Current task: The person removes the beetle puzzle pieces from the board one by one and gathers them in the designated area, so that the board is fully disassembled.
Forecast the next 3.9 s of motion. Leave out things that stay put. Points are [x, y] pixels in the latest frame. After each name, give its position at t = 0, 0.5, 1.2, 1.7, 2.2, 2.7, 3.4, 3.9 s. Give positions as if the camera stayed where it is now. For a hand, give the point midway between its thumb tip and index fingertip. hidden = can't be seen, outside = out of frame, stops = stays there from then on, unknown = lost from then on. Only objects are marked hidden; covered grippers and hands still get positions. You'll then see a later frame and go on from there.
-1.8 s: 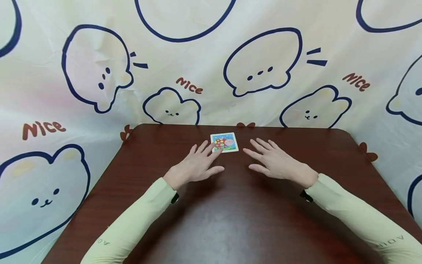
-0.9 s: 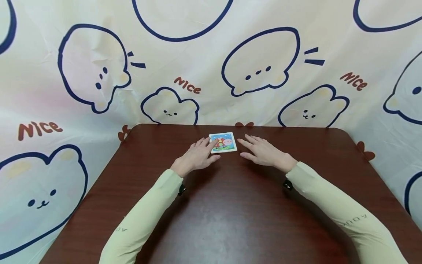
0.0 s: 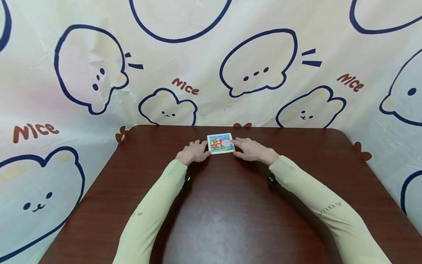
white-framed beetle puzzle board: [221, 144] [221, 143] [224, 150] [225, 154] [228, 159] [229, 161] [233, 165] [235, 168]
blue and red corner puzzle piece: [213, 138] [213, 138] [216, 145] [217, 148] [219, 152] [220, 154] [224, 158] [226, 161]
blue edge puzzle piece: [220, 137] [220, 137] [223, 144] [224, 147] [227, 151] [227, 153] [232, 158] [234, 160]
blue corner puzzle piece: [226, 136] [227, 137] [229, 143] [231, 147] [233, 151] [235, 153] [239, 158] [241, 160]
left hand: [204, 147] [206, 148] [209, 157] [210, 158] [212, 159] [214, 161] [218, 166] [219, 168]
right hand: [227, 147] [228, 149] [226, 149] [228, 154] [231, 159] [232, 160] [238, 167] [239, 169]

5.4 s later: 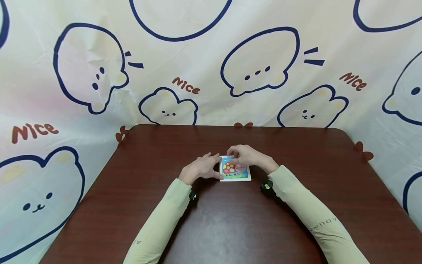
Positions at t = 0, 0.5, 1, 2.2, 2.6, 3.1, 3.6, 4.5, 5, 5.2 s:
blue and red corner puzzle piece: [226, 161] [226, 161] [226, 161] [226, 160] [226, 159] [225, 160] [227, 161] [242, 156] [257, 158] [260, 158]
right hand: [223, 160] [222, 162] [222, 162] [223, 161] [222, 161] [223, 159] [224, 159] [240, 152] [254, 155] [258, 154]

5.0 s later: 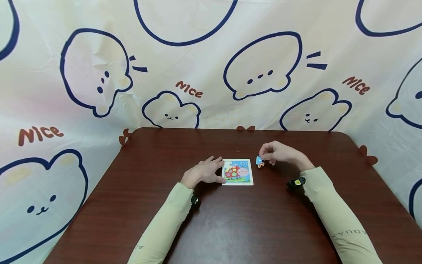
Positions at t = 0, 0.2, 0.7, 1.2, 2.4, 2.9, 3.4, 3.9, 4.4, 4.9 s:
blue and red corner puzzle piece: [260, 161] [263, 161] [269, 161] stops
right hand: [257, 158] [261, 157] [267, 158] [268, 158] [233, 158] [235, 161] stops

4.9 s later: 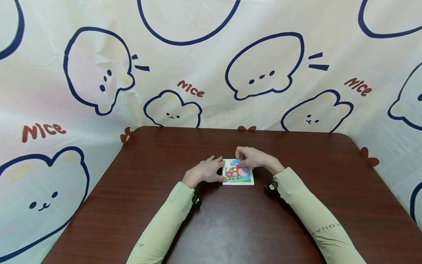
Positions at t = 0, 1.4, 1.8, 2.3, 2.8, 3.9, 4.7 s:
blue edge puzzle piece: [237, 163] [246, 159] [256, 159] [270, 159] [280, 160] [283, 164] hidden
right hand: [234, 162] [242, 160] [253, 159] [266, 159] [276, 159] [281, 163] [253, 164]

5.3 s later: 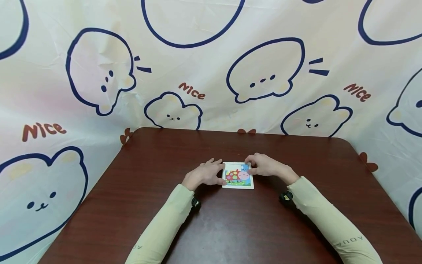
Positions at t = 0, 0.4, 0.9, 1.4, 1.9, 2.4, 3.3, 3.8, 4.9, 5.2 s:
blue corner puzzle piece: [245, 167] [245, 167] [246, 167] [245, 166] [248, 166] [260, 166] [290, 166] [298, 170] stops
right hand: [242, 169] [241, 169] [241, 168] [241, 168] [244, 168] [257, 166] [286, 166] [294, 170] [280, 166] [266, 165]

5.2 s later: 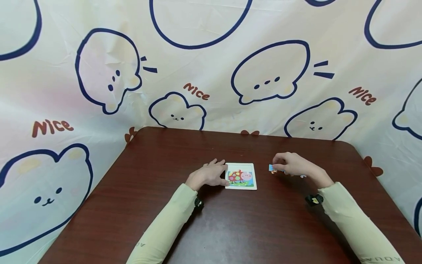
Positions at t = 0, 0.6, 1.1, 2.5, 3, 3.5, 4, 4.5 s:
right hand: [269, 167] [247, 170] [236, 171] [229, 176] [230, 175] stops

